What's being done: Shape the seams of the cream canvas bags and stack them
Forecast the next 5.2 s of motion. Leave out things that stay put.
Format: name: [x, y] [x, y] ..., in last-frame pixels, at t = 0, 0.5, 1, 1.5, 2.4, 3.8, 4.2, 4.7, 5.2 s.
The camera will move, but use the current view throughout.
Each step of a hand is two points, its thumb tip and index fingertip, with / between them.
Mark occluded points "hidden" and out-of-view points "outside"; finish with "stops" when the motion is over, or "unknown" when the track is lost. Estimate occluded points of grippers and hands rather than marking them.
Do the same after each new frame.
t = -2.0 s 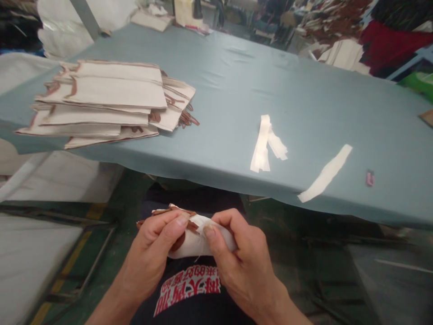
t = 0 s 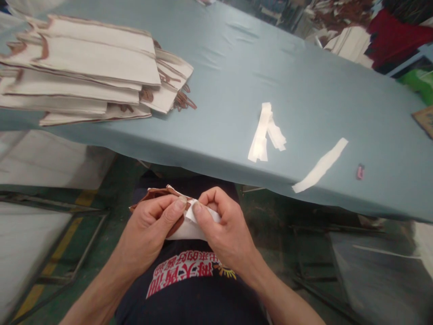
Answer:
cream canvas bag with brown lining: [181, 220] [187, 216] [189, 225] [178, 223] [188, 234] [196, 238] [193, 242] [194, 243] [207, 245]
left hand: [186, 200]/[185, 221] [194, 215]/[193, 217] [188, 222]/[196, 229] [177, 212]/[187, 222] [181, 212]/[194, 226] [179, 218]/[198, 213] [182, 220]/[172, 245] [185, 221]/[175, 237] [211, 213]/[173, 241]
right hand: [194, 206]/[200, 213] [196, 208]/[201, 213] [192, 217]/[201, 220] [184, 208]/[194, 216] [200, 214]/[213, 213] [191, 224]/[211, 227] [198, 233]/[212, 243] [188, 231]/[207, 236] [199, 230]/[220, 235]

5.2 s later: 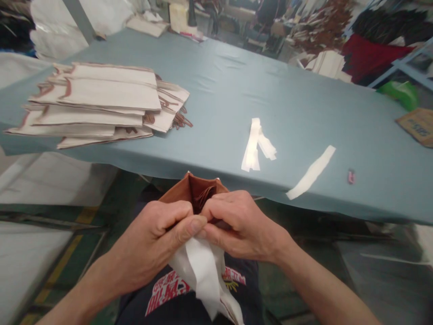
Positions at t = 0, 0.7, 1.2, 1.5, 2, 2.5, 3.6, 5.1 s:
cream canvas bag with brown lining: [199, 246] [193, 249] [200, 257] [171, 250] [183, 248] [179, 247] [176, 246] [195, 240]
left hand: [202, 217]/[170, 243] [184, 262]/[165, 285] unknown
right hand: [191, 232]/[211, 237] [197, 259]/[205, 260] [206, 264]/[204, 230] [200, 211]/[207, 219] [180, 208]/[199, 223] [192, 207]/[201, 219] [194, 202]/[199, 219] [189, 216]/[197, 218]

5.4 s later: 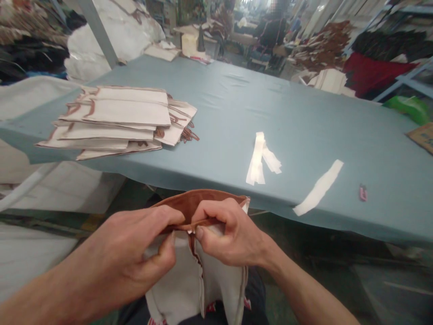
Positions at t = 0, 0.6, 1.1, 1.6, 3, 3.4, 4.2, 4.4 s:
cream canvas bag with brown lining: [198, 264] [185, 278] [192, 281] [201, 269] [187, 268] [181, 274] [216, 282] [215, 270]
left hand: [165, 231]/[177, 237] [167, 243]/[159, 257] [183, 243]/[165, 262] [192, 232]/[176, 262] unknown
right hand: [200, 235]/[201, 242] [191, 246]/[194, 255] [192, 253]/[197, 259] [186, 244]/[207, 246] [197, 259]/[217, 237] [199, 251]/[229, 242] [195, 260]/[230, 251] [197, 249]/[220, 241]

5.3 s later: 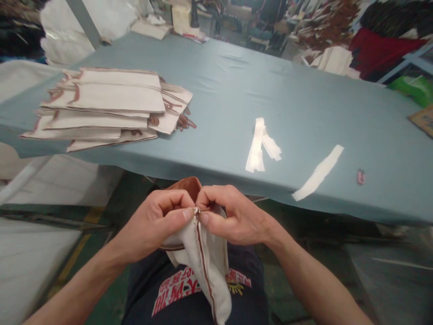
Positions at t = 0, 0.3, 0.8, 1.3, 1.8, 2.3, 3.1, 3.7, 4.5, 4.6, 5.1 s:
cream canvas bag with brown lining: [202, 244] [193, 247] [187, 251] [189, 255] [193, 249] [194, 249] [194, 253] [193, 260] [192, 249] [192, 247] [199, 250]
left hand: [197, 214]/[183, 227] [185, 216]/[177, 230] [177, 221]/[174, 237] [179, 224]/[178, 239] [186, 220]/[179, 236] [184, 223]/[180, 238] [182, 224]/[175, 240] [165, 226]/[154, 242] [167, 222]/[167, 236] [165, 223]/[172, 234] [173, 223]/[180, 230]
right hand: [203, 216]/[209, 220] [193, 219]/[196, 223] [189, 219]/[190, 223] [193, 223]/[194, 231] [190, 225]/[198, 227] [189, 222]/[199, 228] [181, 237]/[199, 235] [183, 229]/[194, 236] [190, 224]/[195, 229] [188, 225]/[196, 227] [194, 225]/[204, 237]

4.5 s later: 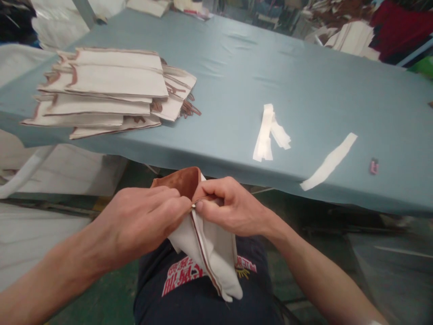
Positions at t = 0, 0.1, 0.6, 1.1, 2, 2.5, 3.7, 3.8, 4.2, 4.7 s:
cream canvas bag with brown lining: [203, 235] [203, 233] [211, 236] [209, 238] [207, 235] [192, 230] [191, 234] [191, 233] stops
left hand: [176, 209]/[177, 222] [174, 210]/[182, 220] [183, 209]/[190, 217] [181, 200]/[186, 216] [191, 202]/[180, 216] [188, 205]/[175, 214] [189, 211]/[171, 225] [190, 210]/[175, 225] [195, 210]/[178, 220] [190, 211]/[181, 230]
right hand: [200, 211]/[206, 216] [198, 211]/[206, 214] [205, 211]/[216, 223] [197, 209]/[216, 214] [196, 200]/[207, 208] [196, 195]/[196, 195] [198, 210]/[202, 221] [198, 210]/[204, 220] [195, 216]/[202, 220] [201, 206]/[203, 217]

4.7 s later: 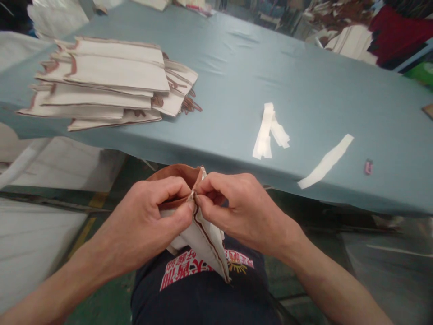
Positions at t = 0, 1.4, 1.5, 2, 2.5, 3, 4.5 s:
cream canvas bag with brown lining: [194, 222] [195, 222] [197, 222] [199, 222] [197, 229] [183, 233] [190, 227]
left hand: [190, 203]/[181, 222] [191, 194]/[189, 205] [192, 196]/[190, 208] [188, 198]/[187, 213] [176, 198]/[171, 214] [174, 205]/[156, 222] [162, 198]/[171, 210]
right hand: [202, 198]/[204, 209] [197, 198]/[202, 203] [199, 195]/[203, 200] [207, 189]/[195, 176] [194, 209]/[198, 207] [162, 221]/[198, 208] [188, 198]/[200, 202]

